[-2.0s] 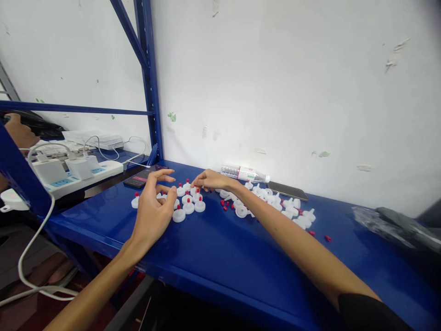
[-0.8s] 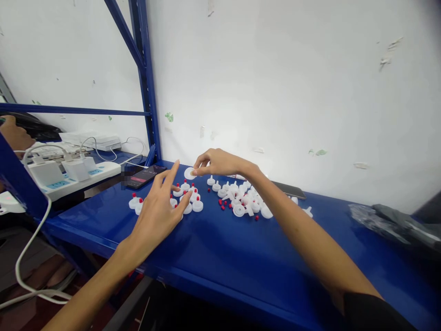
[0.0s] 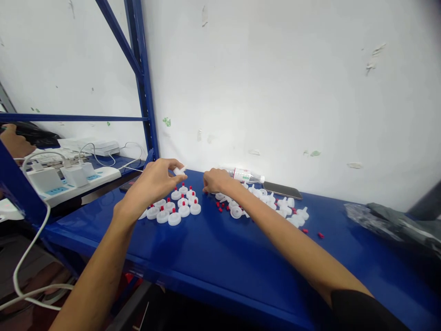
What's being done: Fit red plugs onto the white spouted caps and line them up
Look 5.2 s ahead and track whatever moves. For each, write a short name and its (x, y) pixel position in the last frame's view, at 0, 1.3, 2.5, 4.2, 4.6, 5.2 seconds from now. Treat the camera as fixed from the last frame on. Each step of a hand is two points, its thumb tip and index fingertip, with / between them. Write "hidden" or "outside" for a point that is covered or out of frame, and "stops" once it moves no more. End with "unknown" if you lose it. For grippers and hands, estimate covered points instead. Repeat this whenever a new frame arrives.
white spouted cap: (180, 172) (185, 160) (200, 184) (200, 188) stops
white spouted cap: (214, 190) (214, 190) (214, 190) (188, 175) stops
small red plug: hidden (189, 154) hidden (200, 183) stops
left hand: (188, 176)/(184, 171) (190, 163)/(187, 156) (185, 158)/(181, 150) (199, 179)/(192, 173) (199, 179)/(192, 173) (203, 180)/(196, 171)
right hand: (205, 192)/(207, 188) (190, 152)/(190, 151) (198, 181)/(196, 179) unknown

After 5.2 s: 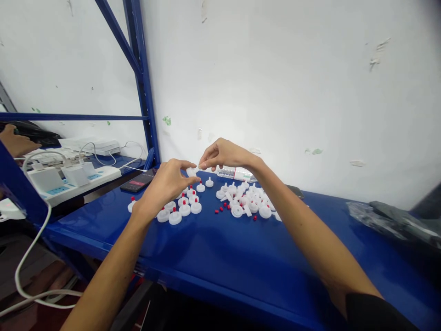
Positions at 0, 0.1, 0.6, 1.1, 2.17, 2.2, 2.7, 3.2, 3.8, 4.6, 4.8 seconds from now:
white spouted cap: (192, 172) (192, 171) (194, 162) (193, 156) (204, 196) stops
white spouted cap: (209, 183) (209, 183) (209, 183) (209, 183) (209, 183) (209, 183) (209, 183) (202, 164) (225, 229) (225, 233) (227, 237)
small red plug: (200, 167) (200, 166) (198, 158) (196, 148) hidden hidden (203, 190) stops
small red plug: hidden hidden hidden hidden hidden hidden hidden hidden hidden (243, 215) (234, 224)
left hand: (203, 179)/(196, 170) (203, 178)/(197, 169) (203, 164)/(195, 158) (206, 159)/(195, 151) (192, 159)/(193, 155) (192, 159)/(193, 156) (192, 160)/(194, 161) (211, 171)/(205, 162) (228, 235)/(233, 225) (230, 239)/(232, 224) (231, 242)/(231, 224)
right hand: (202, 169)/(200, 169) (201, 168)/(198, 166) (196, 153)/(196, 153) (197, 148)/(193, 148) (202, 193)/(203, 192) (203, 194)/(203, 192) (207, 173)/(206, 174) (202, 159)/(205, 164) (261, 207)/(258, 210) (247, 215)/(246, 216) (237, 226)/(234, 226)

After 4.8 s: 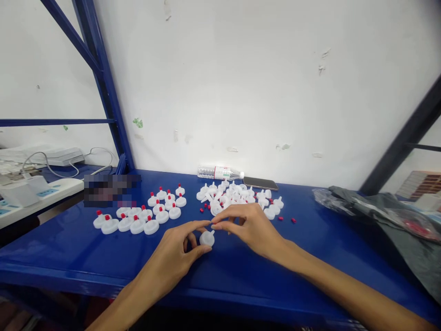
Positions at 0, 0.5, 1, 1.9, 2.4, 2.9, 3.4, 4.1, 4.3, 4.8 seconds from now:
white spouted cap: (207, 239) (205, 242) (168, 231) stops
white spouted cap: (269, 213) (269, 213) (269, 213) (213, 246) (212, 247) (214, 251) (210, 258) (190, 232) stops
white spouted cap: hidden hidden hidden hidden hidden (255, 209) (255, 209) (257, 208) (256, 213) (218, 256)
small red plug: (212, 225) (205, 234) (195, 231) (167, 223) stops
small red plug: (294, 220) (294, 220) (292, 219) (291, 218) (272, 226) (248, 235) (214, 249) (196, 229) (191, 224) (191, 224)
left hand: (210, 244)/(211, 225) (207, 241)/(208, 217) (187, 228)/(189, 210) (215, 252)/(219, 237) (215, 253)/(219, 236) (220, 260)/(220, 239) (218, 259)/(223, 234) (201, 241)/(210, 221) (217, 257)/(222, 227) (224, 263)/(229, 244)
right hand: (214, 228)/(210, 228) (207, 242)/(199, 224) (273, 207)/(273, 210) (291, 217)/(292, 221) (301, 221)/(290, 219) (248, 234)/(245, 232) (217, 255)/(208, 247) (258, 211)/(257, 202) (256, 221)/(256, 208) (267, 220)/(264, 221)

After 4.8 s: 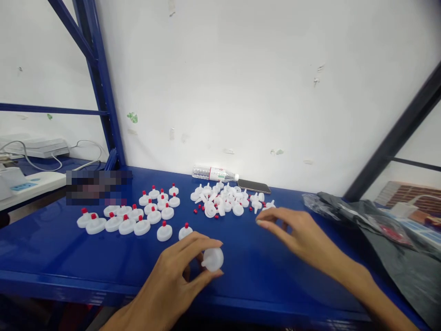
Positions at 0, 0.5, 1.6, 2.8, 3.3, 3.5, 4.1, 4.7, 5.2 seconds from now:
white spouted cap: (213, 259) (209, 254) (211, 259) (178, 230) stops
white spouted cap: hidden hidden (236, 211) (233, 212) (218, 221) (203, 246) (201, 247) stops
small red plug: hidden hidden (210, 250) hidden hidden (180, 223) stops
small red plug: hidden hidden (216, 217) (216, 217) hidden hidden hidden (203, 245) (203, 243)
left hand: (219, 266)/(224, 247) (216, 263)/(220, 244) (211, 269)/(213, 229) (189, 234)/(197, 217) (203, 245)/(206, 220) (206, 248)/(210, 235) (206, 251)/(204, 238) (206, 255)/(201, 254) (204, 257)/(204, 242)
right hand: (262, 223)/(258, 224) (275, 223)/(271, 228) (214, 250)/(202, 248) (226, 211)/(227, 208) (216, 227)/(215, 222) (203, 248)/(197, 243) (219, 217)/(219, 220) (201, 245)/(199, 243) (198, 248)/(196, 244)

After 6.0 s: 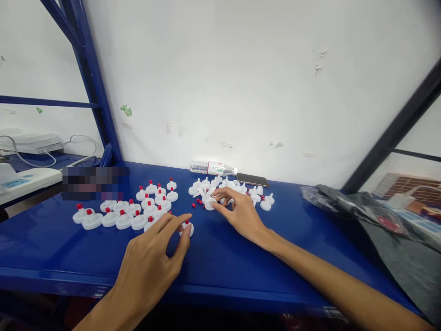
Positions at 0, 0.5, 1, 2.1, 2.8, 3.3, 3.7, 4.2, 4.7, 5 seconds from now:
white spouted cap: (210, 203) (194, 233) (199, 237) (202, 239) (184, 233) stops
white spouted cap: hidden (207, 199) (207, 199) (207, 199) (207, 199) (206, 199) (187, 211) (178, 210) (171, 207) (170, 208)
small red plug: hidden (215, 206) hidden (203, 229) hidden hidden hidden hidden hidden hidden
small red plug: hidden hidden hidden hidden hidden hidden hidden hidden (187, 206) (181, 225)
left hand: (188, 227)/(190, 216) (200, 237)/(199, 224) (203, 242)/(205, 229) (207, 246)/(207, 228) (192, 234)/(198, 221) (178, 224)/(188, 222) (186, 219)/(188, 200) (179, 215)/(176, 205) (177, 211)/(171, 203) (176, 211)/(170, 203)
right hand: (213, 205)/(212, 197) (220, 203)/(211, 206) (218, 210)/(216, 210) (203, 233)/(199, 228) (187, 216)/(181, 211) (208, 193)/(208, 196) (190, 201)/(189, 204) (206, 208)/(207, 208) (191, 208)/(186, 211) (182, 228)/(181, 229)

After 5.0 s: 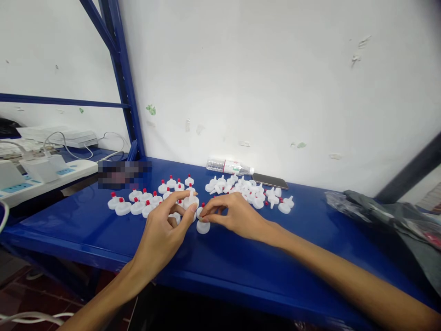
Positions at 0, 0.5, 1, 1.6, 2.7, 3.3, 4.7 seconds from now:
white spouted cap: (191, 201) (191, 202) (204, 223) (200, 212) stops
small red plug: hidden hidden (215, 195) (215, 197) (202, 206) (201, 211) (204, 204)
left hand: (197, 205)/(191, 196) (197, 204)/(191, 196) (209, 225)/(207, 218) (205, 216)/(203, 203) (204, 214)/(203, 198) (206, 214)/(203, 202) (207, 218)/(204, 205)
right hand: (201, 222)/(200, 222) (201, 221)/(200, 212) (220, 196)/(216, 194) (219, 195)/(216, 197) (206, 205)/(199, 206) (207, 205)/(202, 207) (204, 208)/(205, 206)

